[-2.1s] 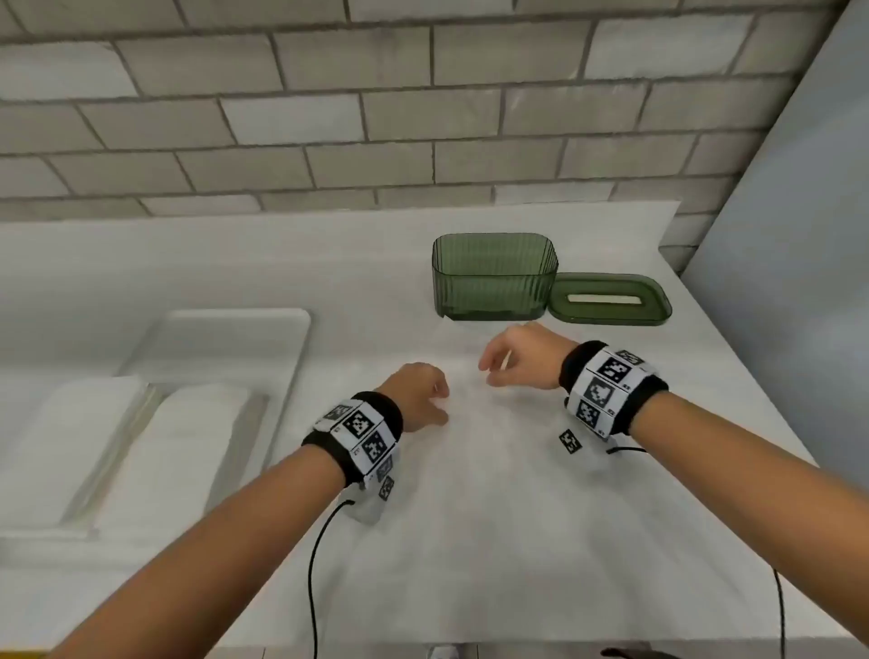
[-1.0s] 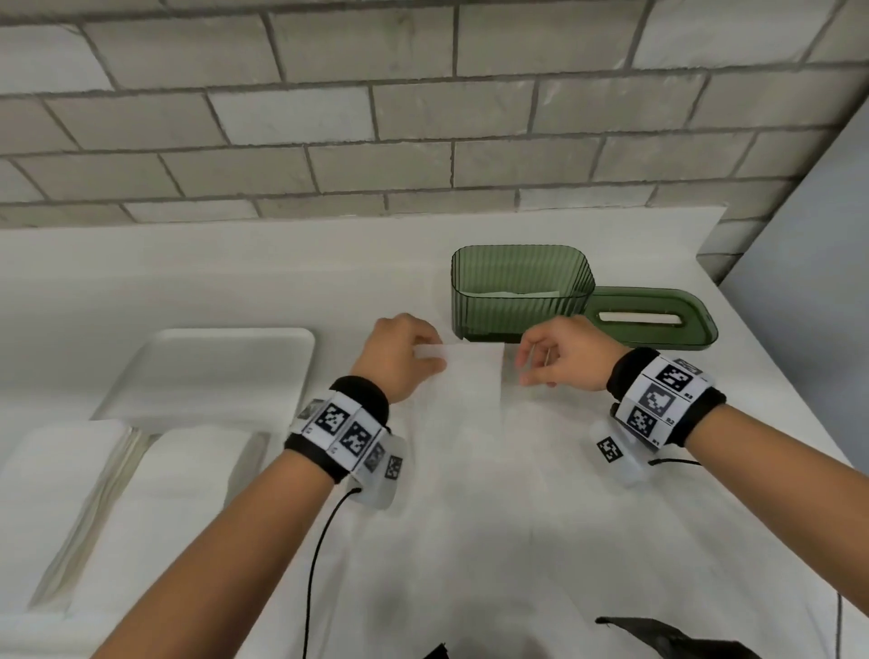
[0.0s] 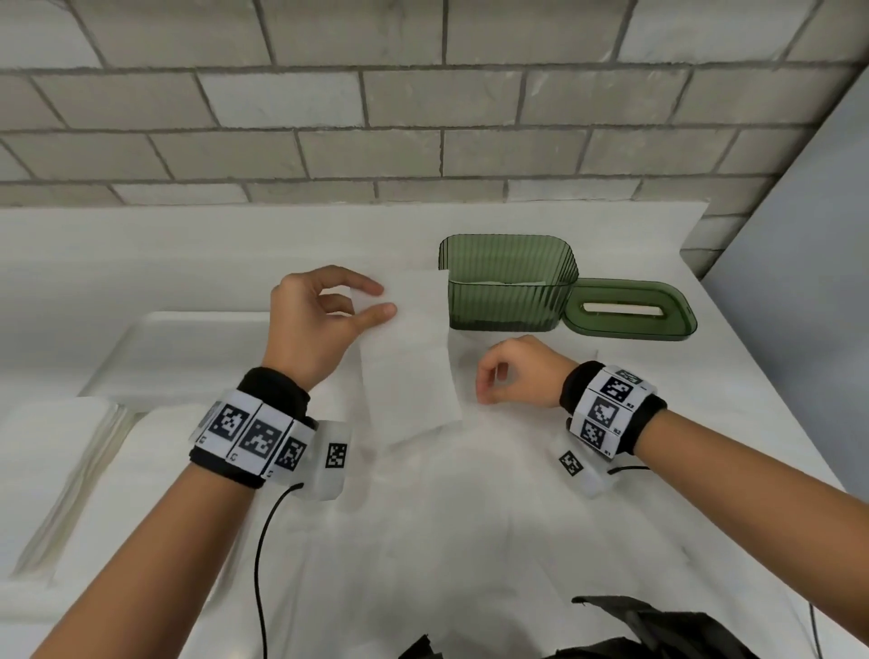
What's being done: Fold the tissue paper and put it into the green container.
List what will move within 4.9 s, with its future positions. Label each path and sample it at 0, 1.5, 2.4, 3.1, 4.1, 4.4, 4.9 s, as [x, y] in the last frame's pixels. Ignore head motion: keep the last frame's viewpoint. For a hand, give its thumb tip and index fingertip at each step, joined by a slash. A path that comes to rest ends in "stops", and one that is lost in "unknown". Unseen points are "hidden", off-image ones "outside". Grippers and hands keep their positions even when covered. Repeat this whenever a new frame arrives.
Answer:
white tissue sheets: [407, 356] [500, 272] [488, 287] [454, 326] [503, 373] [497, 361] [488, 351]
left hand: [394, 304]/[381, 292] [395, 210]/[439, 225] [445, 237]/[439, 240] [418, 277]/[418, 262] [458, 290]/[480, 290] [494, 336]/[474, 277] [456, 360]/[439, 359]
right hand: [484, 402]/[484, 401] [549, 212]/[544, 176] [531, 219]/[534, 198] [552, 455]/[530, 428] [499, 307]/[501, 281] [483, 306]/[484, 257] [532, 348]/[532, 324]

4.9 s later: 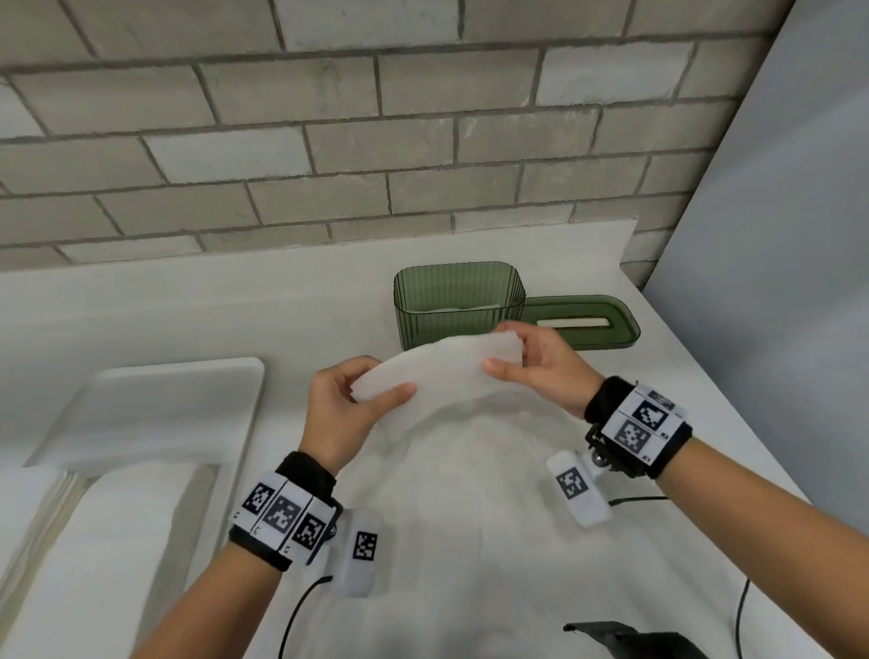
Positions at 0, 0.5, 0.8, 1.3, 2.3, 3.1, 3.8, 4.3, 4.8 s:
white tissue sheets: [441, 376] [456, 394] [454, 263] [457, 294] [459, 312] stops
white tissue sheets: hidden hidden hidden hidden hidden hidden [477, 382] [520, 383] [509, 371]
left hand: [413, 388]/[396, 388] [435, 413]/[431, 411] [414, 285]/[396, 252] [423, 312]/[420, 300] [434, 289]/[428, 301] [504, 461]/[464, 415] [470, 369]/[449, 366] [476, 335]/[485, 312] [497, 349]/[489, 314]
right hand: [484, 369]/[481, 346] [487, 408]/[481, 384] [494, 267]/[511, 225] [489, 307]/[486, 299] [464, 285]/[478, 293] [556, 453]/[533, 421] [573, 419]/[577, 411] [549, 348]/[541, 325] [491, 318]/[489, 292]

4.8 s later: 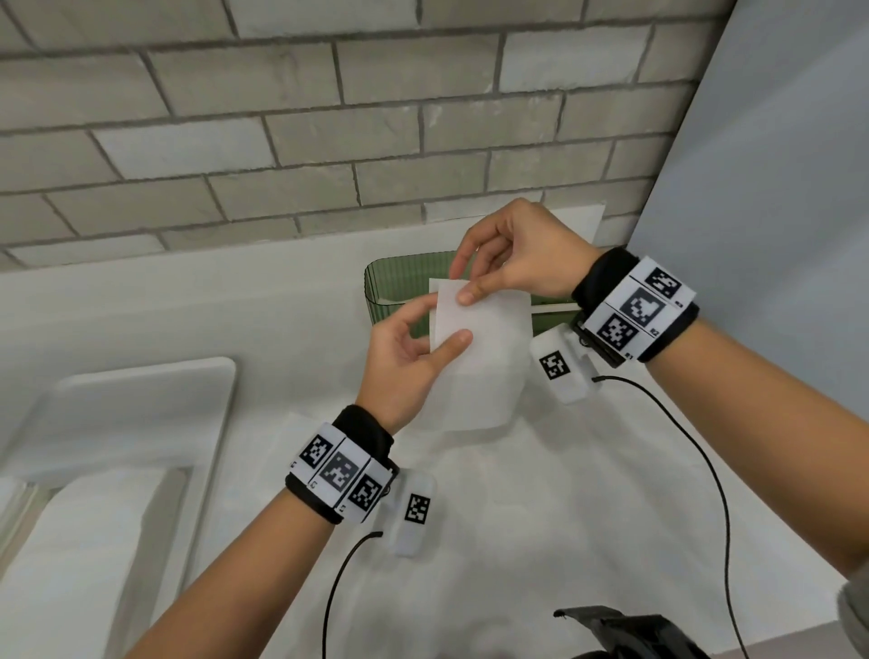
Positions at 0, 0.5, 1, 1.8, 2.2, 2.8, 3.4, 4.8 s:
white tissue sheets: [478, 356] [401, 367] [406, 376] [418, 371] [292, 415] [289, 447] [323, 437] [444, 395]
left hand: [465, 335]/[456, 300] [390, 347]/[388, 337] [394, 350]/[384, 309] [392, 341]/[375, 312] [267, 381]/[246, 362] [270, 444]/[256, 404] [265, 378]/[277, 355] [430, 413]/[416, 412]
right hand: [457, 304]/[455, 279] [529, 441]/[506, 409] [527, 430]/[524, 399] [380, 336]/[378, 276] [374, 397]/[381, 368] [398, 497]/[403, 471] [293, 382]/[299, 360] [472, 398]/[471, 376]

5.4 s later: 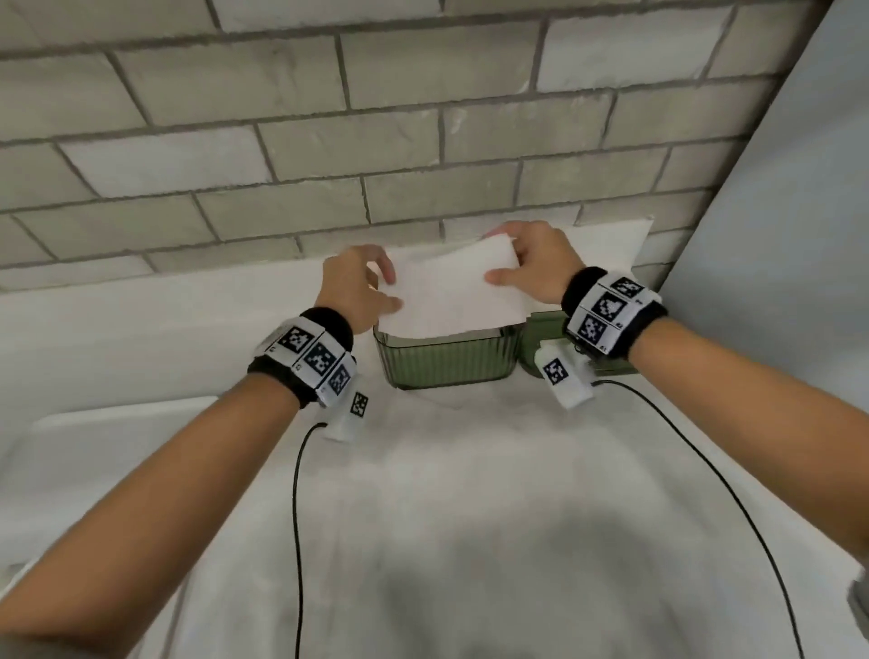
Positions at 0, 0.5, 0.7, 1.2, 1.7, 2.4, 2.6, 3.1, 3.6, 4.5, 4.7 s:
white tissue sheets: [449, 289] [447, 324] [445, 328] [453, 329] [444, 371] stops
white tissue sheets: hidden hidden hidden hidden hidden hidden hidden [427, 563] [479, 532] [461, 523] [456, 509]
left hand: [401, 303]/[394, 281] [401, 336]/[403, 325] [404, 332]/[407, 330] [440, 330]/[419, 340] [451, 286]/[446, 302] [424, 565]/[430, 495] [422, 558]/[417, 508] [393, 495]/[370, 463] [393, 440]/[411, 429] [425, 472]/[414, 422] [420, 465]/[414, 421]
right hand: [484, 276]/[485, 248] [489, 340]/[480, 325] [490, 344]/[477, 333] [474, 336]/[487, 331] [462, 313]/[472, 317] [568, 503]/[504, 495] [563, 509]/[531, 496] [566, 469]/[555, 471] [460, 457]/[467, 438] [427, 429]/[439, 422] [426, 421]/[440, 413]

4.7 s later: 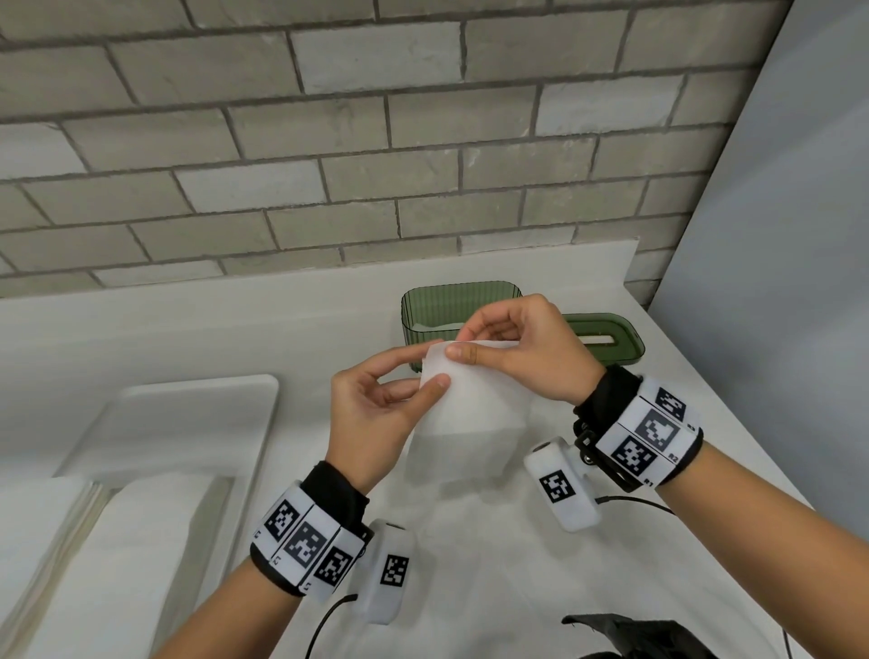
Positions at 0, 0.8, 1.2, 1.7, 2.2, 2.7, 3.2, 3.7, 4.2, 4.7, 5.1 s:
white tissue sheets: [468, 414] [412, 424] [416, 434] [430, 432] [484, 401] [466, 378] [449, 362] [453, 387] [463, 402] [413, 419] [338, 409]
left hand: [443, 381]/[440, 348] [388, 406]/[385, 390] [390, 415]/[388, 405] [408, 414]/[405, 399] [427, 393]/[428, 367] [427, 358]/[430, 351] [447, 372]/[446, 363] [410, 356]/[408, 360] [417, 355]/[418, 352] [386, 371]/[380, 354] [317, 373]/[310, 358]
right hand: [449, 351]/[458, 349] [530, 484]/[489, 445] [532, 465]/[515, 454] [544, 487]/[529, 456] [502, 385]/[502, 375] [486, 355]/[490, 333] [442, 388]/[443, 353] [509, 357]/[505, 298] [479, 331]/[484, 329] [484, 480]/[476, 467] [465, 516]/[442, 481]

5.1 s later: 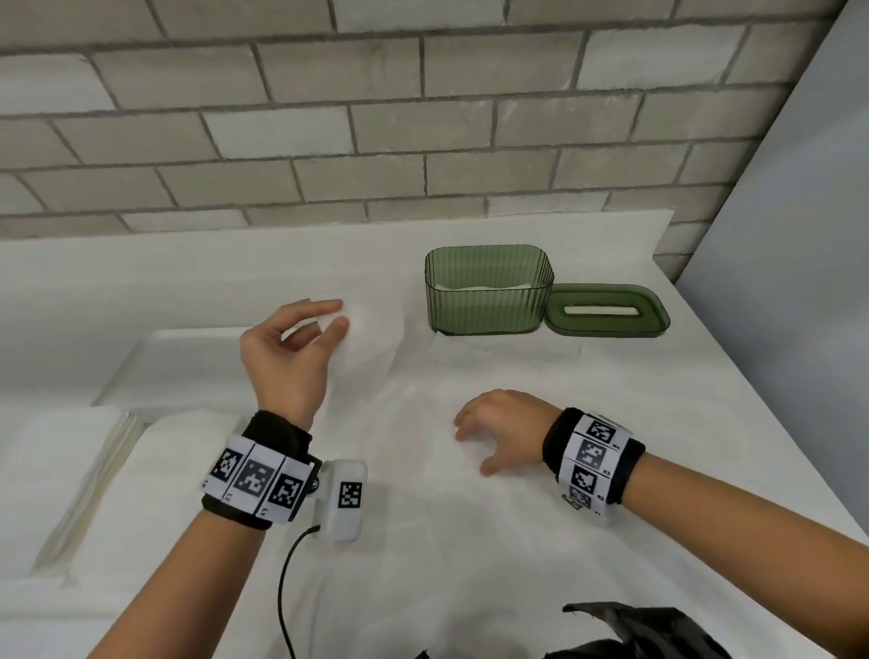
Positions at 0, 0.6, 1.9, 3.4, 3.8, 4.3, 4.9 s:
white tissue sheets: [364, 356] [371, 345] [450, 346] [430, 362] [438, 351] [485, 345] [485, 338]
left hand: [345, 320]/[339, 305] [349, 329]/[340, 304] [412, 299]/[393, 275] [401, 317]/[400, 304] [417, 311]/[410, 296] [439, 287]/[444, 280] [478, 368]/[459, 342]
right hand: [480, 469]/[459, 436] [469, 356]/[473, 351] [497, 295]/[500, 273] [558, 448]/[536, 441] [494, 373]/[493, 362] [466, 283]/[472, 267] [515, 302]/[512, 283]

